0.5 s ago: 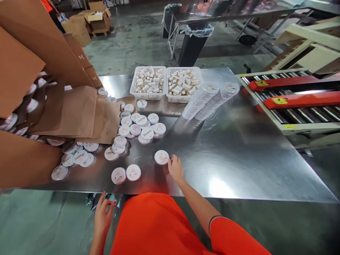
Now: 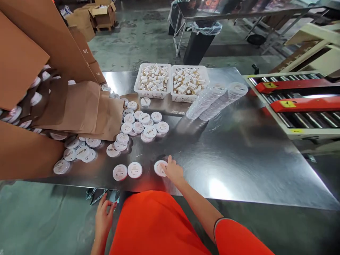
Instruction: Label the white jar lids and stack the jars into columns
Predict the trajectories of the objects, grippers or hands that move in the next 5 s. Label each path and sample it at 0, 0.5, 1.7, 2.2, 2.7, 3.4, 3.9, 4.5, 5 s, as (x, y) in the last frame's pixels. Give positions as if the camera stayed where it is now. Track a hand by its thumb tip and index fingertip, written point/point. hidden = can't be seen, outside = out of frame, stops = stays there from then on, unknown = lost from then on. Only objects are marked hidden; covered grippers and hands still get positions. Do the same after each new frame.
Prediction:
white round jar: (161, 168) (151, 167) stops
white round jar: (150, 132) (150, 132) (166, 161) (164, 163) stops
white round jar: (163, 127) (163, 127) (163, 127) (163, 127) (163, 127) (175, 161) (175, 162) stops
teal strip of label stickers: (113, 205) (114, 205) (118, 201) (117, 201) (117, 199) (117, 196) (114, 189) (109, 199) (112, 200)
left hand: (115, 202)/(114, 207) (118, 200)/(117, 205) (120, 203)/(118, 208) (119, 204)/(117, 209) (119, 202)/(118, 207) (118, 198)/(116, 201) (115, 189)/(115, 190) (108, 200)/(113, 203) (111, 203)/(114, 200)
right hand: (162, 164)/(168, 155) (154, 176)/(150, 163) (171, 162)/(172, 157) (163, 168)/(166, 157) (165, 147)/(169, 138) (175, 165)/(176, 151) (168, 165)/(171, 153) (108, 202)/(113, 200) (111, 202)/(116, 199)

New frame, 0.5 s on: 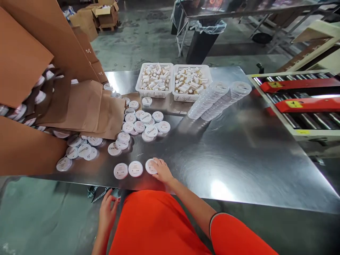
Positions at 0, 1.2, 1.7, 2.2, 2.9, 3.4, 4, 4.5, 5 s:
white round jar: (151, 131) (167, 161) (164, 162) stops
white round jar: (164, 127) (164, 127) (164, 127) (164, 127) (176, 161) stops
teal strip of label stickers: (115, 203) (119, 199) (118, 199) (118, 197) (118, 193) (114, 186) (110, 195) (112, 196) (117, 192)
left hand: (118, 198)/(117, 203) (121, 201)/(119, 206) (119, 201)/(117, 206) (119, 200)/(119, 205) (119, 195)/(117, 199) (116, 187)/(116, 188) (108, 197)/(113, 200) (111, 200)/(114, 196) (116, 196)/(119, 201)
right hand: (155, 175)/(150, 162) (172, 162)/(173, 157) (164, 167)/(167, 156) (166, 146)/(170, 137) (176, 164)/(177, 151) (169, 164)/(172, 153) (108, 198)/(113, 197) (112, 198)/(116, 196) (118, 195)/(122, 192)

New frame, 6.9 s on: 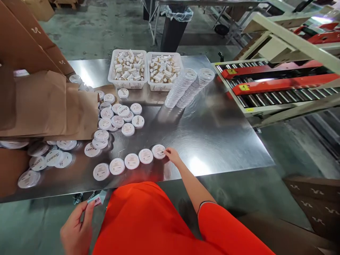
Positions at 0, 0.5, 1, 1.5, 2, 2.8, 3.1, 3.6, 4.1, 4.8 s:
teal strip of label stickers: (97, 199) (99, 199) (99, 198) (104, 193) (108, 193) (106, 198) (107, 199) (107, 200) (108, 198) (110, 198)
left hand: (90, 202)/(92, 205) (93, 203)/(94, 205) (95, 199)/(97, 201) (102, 197)/(102, 191) (107, 196)/(110, 199) (102, 200)/(102, 209) (103, 200)/(104, 208) (103, 202)/(105, 209) (102, 199)/(106, 206) (107, 199)/(110, 206)

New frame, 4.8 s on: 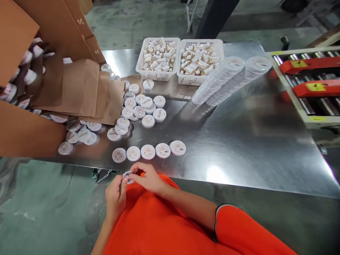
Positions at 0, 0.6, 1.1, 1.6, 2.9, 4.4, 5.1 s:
white round jar: (148, 152) (148, 152) (148, 152) (148, 153) (152, 165) stops
teal strip of label stickers: (127, 177) (124, 180) (125, 180) (125, 181) (123, 181) (119, 182) (120, 182)
left hand: (125, 178)/(126, 185) (121, 182)/(123, 187) (122, 183)/(124, 188) (122, 183)/(124, 188) (123, 180)/(124, 189) (118, 185)/(121, 191) (116, 186)/(119, 192)
right hand: (129, 176)/(131, 176) (153, 153)/(153, 156) (152, 153)/(153, 156) (151, 153)/(154, 155) (124, 175)/(126, 176) (138, 154)/(138, 157) (139, 152)/(140, 150)

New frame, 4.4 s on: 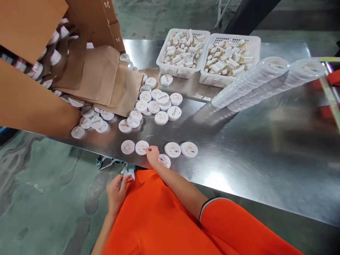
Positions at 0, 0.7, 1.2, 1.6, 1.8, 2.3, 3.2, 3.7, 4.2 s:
teal strip of label stickers: (129, 172) (129, 172) (129, 171) (125, 171) (124, 171) (123, 174) (123, 182) (126, 176) (126, 180)
left hand: (127, 175)/(129, 181) (126, 175)/(127, 182) (125, 174)/(128, 180) (128, 172)/(127, 172) (126, 173)/(128, 177) (124, 175)/(128, 180) (120, 178)/(123, 183) (123, 174)/(124, 180) (123, 176)/(125, 184)
right hand: (147, 149)/(147, 152) (148, 147)/(150, 145) (135, 163)/(134, 158) (128, 171)/(127, 169) (126, 172)/(127, 171) (124, 172)/(127, 173) (131, 149)/(125, 138) unknown

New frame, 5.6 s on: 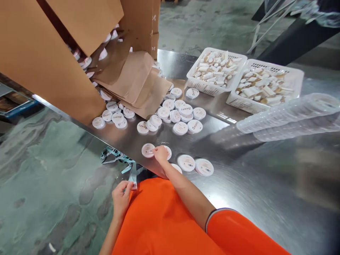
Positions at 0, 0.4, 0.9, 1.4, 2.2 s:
teal strip of label stickers: (133, 178) (133, 178) (133, 179) (138, 170) (141, 172)
left hand: (132, 182)/(135, 189) (132, 182)/(135, 188) (131, 182)/(134, 189) (137, 173)/(140, 179) (138, 173)/(136, 174)
right hand: (153, 149)/(153, 152) (153, 150)/(154, 152) (156, 149)/(155, 150) (144, 172)/(142, 163) (172, 177)/(170, 166)

